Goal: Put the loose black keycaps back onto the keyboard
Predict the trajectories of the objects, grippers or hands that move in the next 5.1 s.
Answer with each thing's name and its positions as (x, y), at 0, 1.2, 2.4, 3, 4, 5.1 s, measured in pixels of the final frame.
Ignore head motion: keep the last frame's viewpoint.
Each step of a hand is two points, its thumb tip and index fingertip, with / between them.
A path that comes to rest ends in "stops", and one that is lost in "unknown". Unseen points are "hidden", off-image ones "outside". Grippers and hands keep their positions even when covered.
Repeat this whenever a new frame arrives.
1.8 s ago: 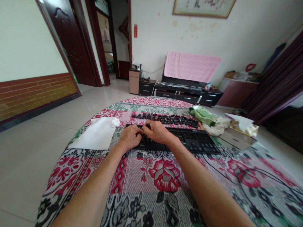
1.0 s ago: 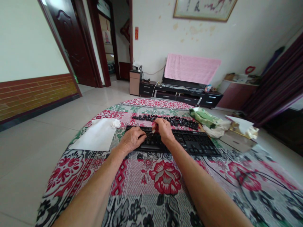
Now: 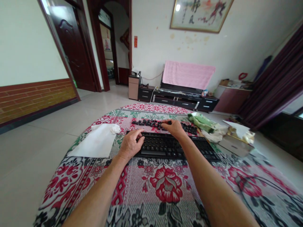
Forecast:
black keycap puller with metal prongs: (169, 122) (161, 121) (144, 135) (146, 134) (152, 130) (154, 125)
left hand: (142, 137)/(144, 131) (133, 132)/(136, 129) (134, 134)/(137, 133) (135, 136)/(137, 134) (140, 140)/(142, 137) (140, 140)/(143, 136)
right hand: (161, 125)/(160, 124) (162, 117)/(156, 122) (141, 140)/(140, 140) (142, 138)/(142, 138) (148, 135)/(147, 136) (152, 128)/(153, 127)

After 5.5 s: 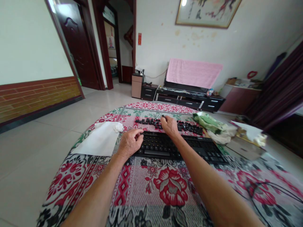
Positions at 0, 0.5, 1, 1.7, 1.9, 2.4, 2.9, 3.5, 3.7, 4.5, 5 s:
black keycap puller with metal prongs: (164, 118) (151, 128) (145, 134) (150, 129) (152, 127) (153, 128) (155, 128) (152, 131) (152, 132) (154, 123) (164, 117)
black keycap: hidden hidden hidden hidden hidden (143, 135) (141, 136) (142, 135) (142, 135) (153, 126) hidden
left hand: (141, 135)/(144, 132) (135, 134)/(137, 133) (136, 135)/(137, 134) (135, 135)/(138, 135) (138, 138)/(142, 134) (142, 137)/(143, 137) (144, 137)/(144, 138) (142, 136)/(143, 135) (143, 136)/(144, 134) (141, 134)/(144, 128) (136, 131)/(139, 126)
right hand: (162, 118)/(160, 122) (146, 132)/(145, 133) (141, 138)/(140, 142) (145, 130)/(144, 133) (147, 128)/(146, 131) (148, 127)/(147, 131) (149, 126)/(149, 130) (145, 135)/(145, 135) (144, 137)/(145, 137) (154, 127)/(154, 126) (161, 116)/(157, 122)

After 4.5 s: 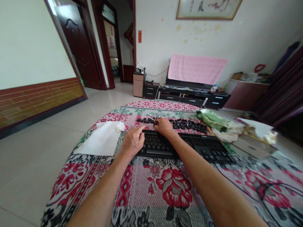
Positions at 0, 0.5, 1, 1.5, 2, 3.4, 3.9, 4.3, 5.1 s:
black keycap puller with metal prongs: (155, 122) (166, 116) (150, 128) (143, 133) (141, 129) (155, 125) (163, 118) (155, 119) (160, 117)
left hand: (142, 133)/(145, 127) (138, 130)/(141, 125) (133, 134)/(137, 133) (133, 135)/(137, 134) (133, 135)/(137, 135) (144, 138)/(144, 137) (141, 133)/(143, 130) (139, 131)/(142, 130) (136, 129)/(139, 128)
right hand: (156, 126)/(155, 125) (163, 115)/(159, 120) (144, 132)/(143, 134) (139, 136)/(138, 139) (137, 131)/(137, 138) (150, 129)/(149, 130) (156, 122)/(154, 122) (153, 120)/(153, 122) (157, 116)/(156, 120)

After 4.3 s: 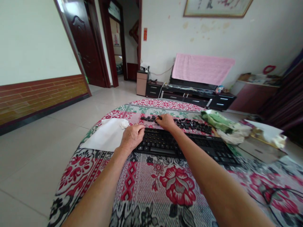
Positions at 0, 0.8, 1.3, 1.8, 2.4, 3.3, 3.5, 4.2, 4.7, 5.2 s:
black keycap puller with metal prongs: (160, 118) (164, 116) (154, 123) (147, 127) (148, 128) (144, 131) (143, 131) (138, 130) (142, 128) (144, 128)
left hand: (143, 129)/(146, 128) (141, 127)/(144, 126) (135, 132)/(138, 130) (134, 133)/(137, 134) (137, 134)/(140, 135) (135, 136)/(138, 138) (135, 136)/(137, 139) (133, 137)/(134, 140) (134, 139)/(135, 139) (134, 139)/(136, 139)
right hand: (157, 119)/(157, 121) (161, 115)/(160, 119) (148, 126)/(147, 127) (141, 130)/(141, 131) (142, 129)/(141, 129) (139, 137)/(138, 135) (138, 135)/(137, 134) (136, 136)/(136, 135) (139, 131)/(139, 132) (141, 130)/(140, 130)

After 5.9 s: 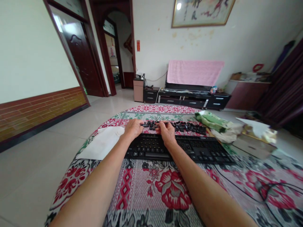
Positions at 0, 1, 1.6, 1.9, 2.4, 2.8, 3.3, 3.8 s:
black keycap puller with metal prongs: (165, 125) (163, 125) (174, 125) (175, 126) (150, 136) (138, 144) (139, 141) (141, 145)
left hand: (143, 128)/(144, 125) (146, 129)/(146, 128) (150, 135)/(149, 136) (151, 136)/(150, 137) (132, 138)/(139, 136) (131, 142)/(140, 140) stops
right hand: (160, 121)/(160, 123) (160, 121)/(159, 123) (168, 125)/(168, 128) (168, 126)/(170, 129) (146, 136)/(146, 137) (134, 148)/(134, 146) (134, 146)/(134, 145) (136, 148)/(136, 146)

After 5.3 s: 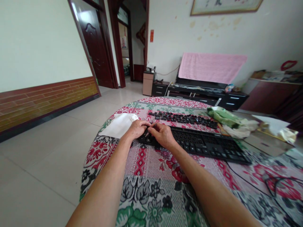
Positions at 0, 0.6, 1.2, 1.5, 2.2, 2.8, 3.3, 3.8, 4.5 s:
black keycap puller with metal prongs: (152, 129) (159, 125) (166, 122) (172, 120) (176, 121) (174, 119) (164, 123) (160, 124) (156, 126)
black keycap: hidden (152, 129) (157, 125) (159, 120) (151, 115) (152, 116) hidden hidden hidden
left hand: (146, 127)/(152, 126) (150, 129)/(152, 127) (155, 126)/(157, 124) (157, 120)/(159, 118) (150, 117)/(151, 116) (149, 117)/(152, 116) (150, 121)/(151, 119) (152, 124)/(153, 123) (151, 123)/(152, 124)
right hand: (149, 128)/(149, 129) (157, 124)/(157, 125) (164, 120)/(163, 121) (168, 119)/(167, 122) (177, 116)/(171, 121) (172, 116)/(170, 120) (162, 123)/(160, 124) (157, 128)/(154, 128) (155, 130)/(151, 132)

